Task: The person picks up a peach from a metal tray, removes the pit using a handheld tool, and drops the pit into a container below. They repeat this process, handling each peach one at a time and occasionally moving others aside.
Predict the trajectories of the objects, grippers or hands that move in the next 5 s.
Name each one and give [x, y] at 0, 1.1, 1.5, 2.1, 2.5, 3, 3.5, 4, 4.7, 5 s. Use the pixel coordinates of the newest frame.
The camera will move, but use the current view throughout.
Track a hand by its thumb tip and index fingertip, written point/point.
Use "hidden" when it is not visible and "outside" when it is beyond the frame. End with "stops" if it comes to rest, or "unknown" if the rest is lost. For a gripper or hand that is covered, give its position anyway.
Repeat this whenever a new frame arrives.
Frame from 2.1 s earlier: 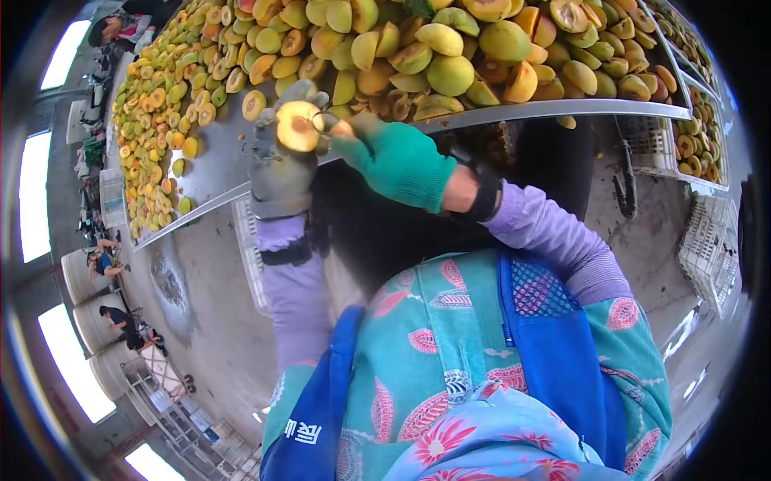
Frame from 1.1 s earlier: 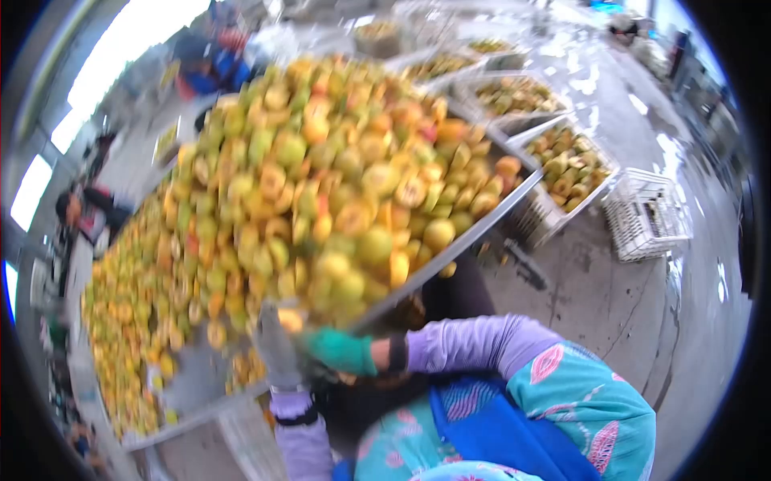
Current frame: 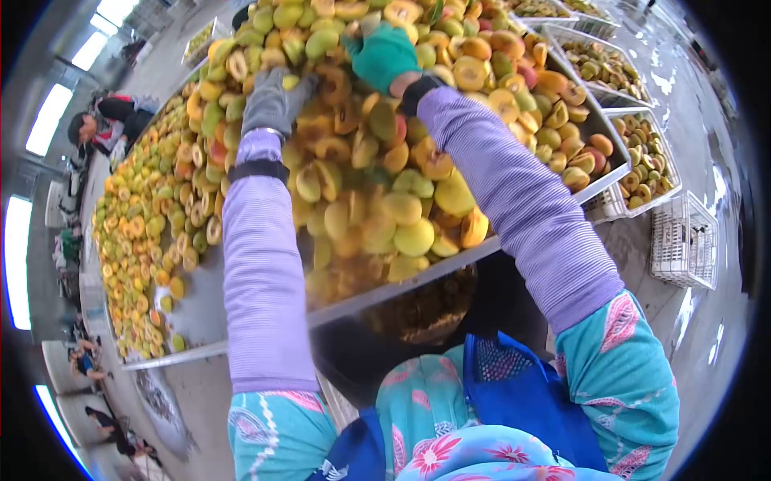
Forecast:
wooden-handled pitting tool: hidden [355, 303] [354, 303] [368, 326] [377, 341] [378, 331] [383, 330] [390, 348] [335, 314] [347, 311]
peach half: hidden [319, 299] [337, 308] [352, 299] [362, 285] [357, 266] [361, 266] [350, 295] hidden hidden
peach half: hidden hidden hidden hidden hidden hidden hidden hidden [285, 289] [328, 301]
left hand: [306, 80]/[282, 68] [299, 302]/[309, 272] [329, 301]/[333, 281] [334, 281]/[347, 275] [364, 265]/[366, 256] [354, 247]/[352, 235] [356, 242]/[362, 240] [317, 290]/[348, 282] [294, 290]/[283, 269] [328, 297]/[319, 283]
right hand: [344, 37]/[364, 35] [356, 322]/[371, 308] [354, 321]/[365, 305] [357, 321]/[356, 321] [362, 304]/[354, 325] [353, 292]/[354, 302] [357, 296]/[357, 314] [368, 318]/[375, 350] [335, 324]/[347, 320] [344, 320]/[354, 313]

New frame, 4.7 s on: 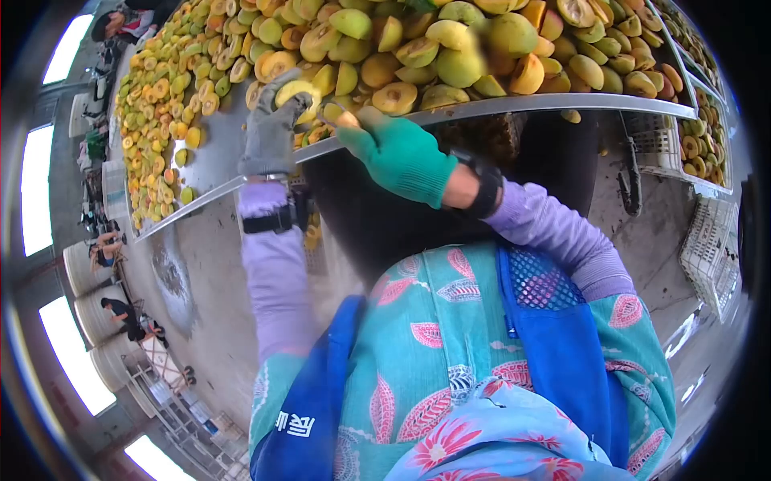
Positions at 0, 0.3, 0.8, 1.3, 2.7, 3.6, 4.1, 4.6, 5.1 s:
wooden-handled pitting tool: [347, 121] [363, 122] [371, 124] [379, 93] hidden [390, 147] [352, 176] [416, 146] [446, 136]
peach half: [298, 101] [342, 109] [359, 106] [370, 75] [379, 82] [348, 90] [326, 97] hidden hidden
left hand: [307, 101]/[300, 80] [344, 104]/[336, 86] [345, 77]/[363, 83] [343, 40]/[368, 52] [359, 59]/[380, 63] [379, 34]/[395, 59] [287, 65]/[327, 72] [357, 103]/[334, 74] [344, 86]/[340, 68]
right hand: [343, 128]/[361, 137] [355, 127]/[371, 131] [367, 128]/[369, 133] [369, 90]/[365, 120] [376, 92]/[392, 131] [363, 76]/[354, 119] [319, 118]/[316, 170] [395, 104]/[400, 141] [428, 84]/[431, 123]

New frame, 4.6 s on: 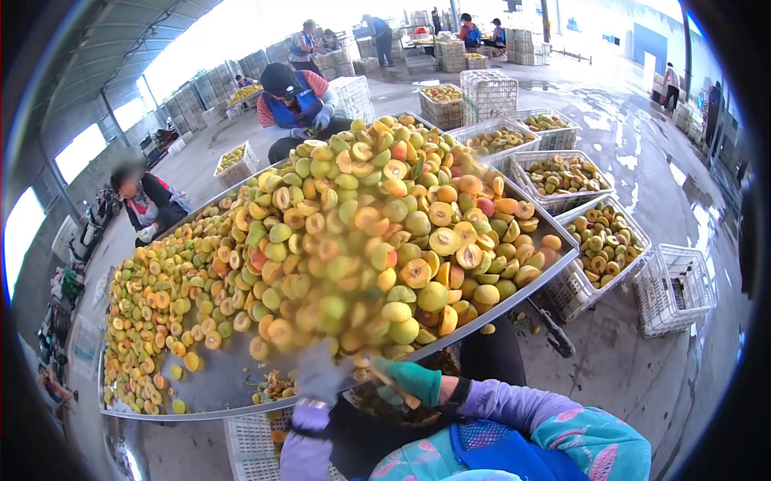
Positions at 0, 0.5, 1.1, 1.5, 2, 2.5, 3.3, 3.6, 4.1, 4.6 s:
wooden-handled pitting tool: [388, 381] [403, 373] [364, 372] [382, 378] [340, 375] [345, 382] [360, 404] [353, 396] [416, 380] [367, 363]
peach half: hidden hidden [326, 349] [314, 368] [324, 370] [332, 377] [342, 356] [323, 362] hidden hidden
left hand: [346, 362]/[330, 343] [332, 350]/[328, 337] [326, 351]/[323, 334] [295, 359]/[319, 348] [303, 362]/[318, 348] [333, 367]/[333, 360] [331, 340]/[340, 343] [313, 359]/[326, 356] [378, 352]/[364, 347] [350, 355]/[343, 343]
right hand: [373, 361]/[378, 380] [389, 347]/[394, 368] [345, 349]/[347, 353] [358, 358]/[366, 365] [340, 385]/[354, 378] [343, 391]/[355, 386] [338, 372]/[339, 393] [335, 373]/[338, 396] [404, 358]/[404, 375] [364, 370]/[377, 367]

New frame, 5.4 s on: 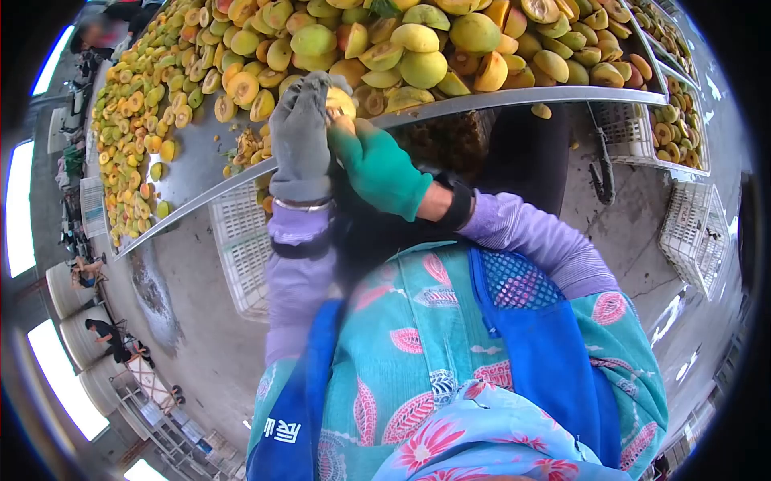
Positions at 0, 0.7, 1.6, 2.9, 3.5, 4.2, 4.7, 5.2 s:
wooden-handled pitting tool: [346, 129] [358, 166] [367, 170] [342, 105] [350, 100] [369, 157] [362, 160] [391, 173]
peach half: hidden hidden hidden [316, 100] [339, 76] [361, 85] [357, 91] [240, 191]
left hand: [319, 82]/[329, 81] [308, 85]/[335, 93] [228, 170]/[225, 180] [284, 86]/[315, 69] [303, 69]/[330, 57] [349, 44]/[367, 72] [357, 56]/[375, 84] [265, 170]/[244, 162]
right hand: [335, 131]/[341, 135] [324, 129]/[331, 165] [344, 137]/[350, 170] [339, 123]/[364, 113] [340, 98]/[344, 111] [336, 103]/[331, 137] [334, 106]/[330, 150] [350, 133]/[370, 177]

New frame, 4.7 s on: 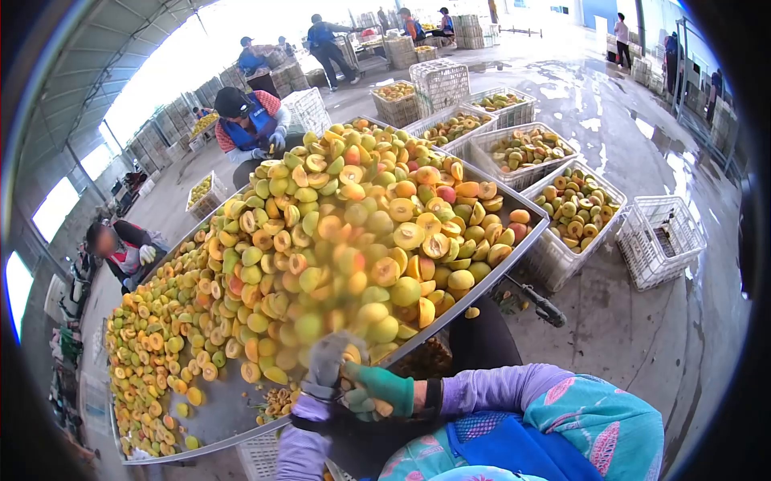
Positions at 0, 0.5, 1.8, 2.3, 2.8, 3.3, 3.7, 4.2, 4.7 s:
wooden-handled pitting tool: [365, 390] [381, 390] [348, 358] [349, 382] [364, 401] [352, 396] [370, 392] [328, 374] [338, 380]
peach half: [351, 355] [287, 424] hidden hidden hidden hidden hidden hidden hidden
peach half: hidden hidden [319, 379] [338, 370] [342, 366] [313, 401] hidden hidden hidden
peach half: hidden hidden [278, 376] [278, 376] [278, 376] [278, 376] [278, 371] [315, 371] [328, 374]
left hand: [345, 336]/[359, 348] [303, 410]/[285, 406] [318, 373]/[318, 361] [320, 363]/[324, 361] [328, 353]/[336, 348] [294, 395]/[302, 386] [273, 376]/[274, 361] [319, 370]/[310, 359] [320, 369]/[319, 362]
right hand: [342, 366]/[346, 388] [355, 377]/[371, 395] [342, 366]/[353, 365] [345, 384]/[349, 384] [339, 379]/[342, 397] [340, 374]/[346, 395] [349, 375]/[354, 394] [326, 382]/[338, 381] [333, 386]/[342, 392]

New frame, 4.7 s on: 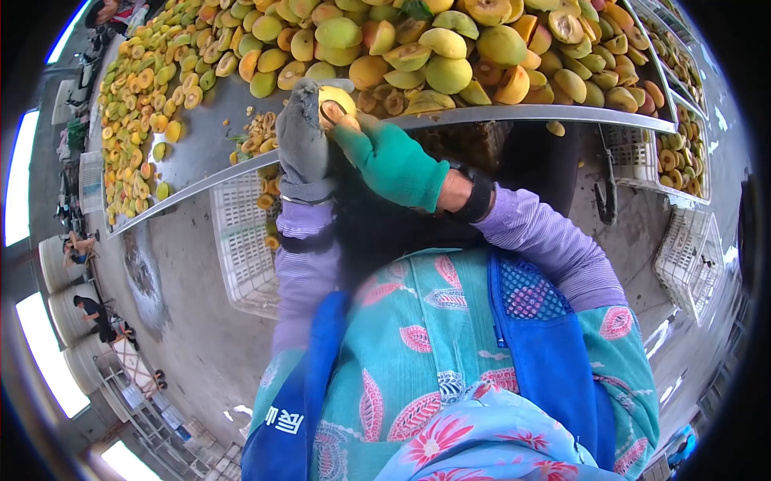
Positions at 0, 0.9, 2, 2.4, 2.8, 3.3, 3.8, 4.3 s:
wooden-handled pitting tool: [348, 124] [373, 161] [379, 181] [420, 150] [362, 112] [365, 111] [387, 163] [388, 166]
peach half: [336, 108] [354, 106] [247, 169] hidden hidden hidden hidden hidden
peach half: [320, 73] [320, 73] [320, 73] [320, 73] [328, 94] [350, 98] [372, 97] [373, 97]
left hand: [326, 98]/[329, 87] [344, 74]/[356, 78] [249, 144]/[255, 142] [321, 94]/[308, 94] [321, 101]/[320, 74] [341, 87]/[343, 79] [353, 67]/[374, 71] [358, 60]/[387, 80]
right hand: [335, 132]/[347, 143] [350, 122]/[346, 151] [355, 136]/[362, 177] [407, 107]/[400, 141] [353, 123]/[364, 128] [353, 121]/[362, 129] [372, 115]/[361, 144] [369, 113]/[370, 154]

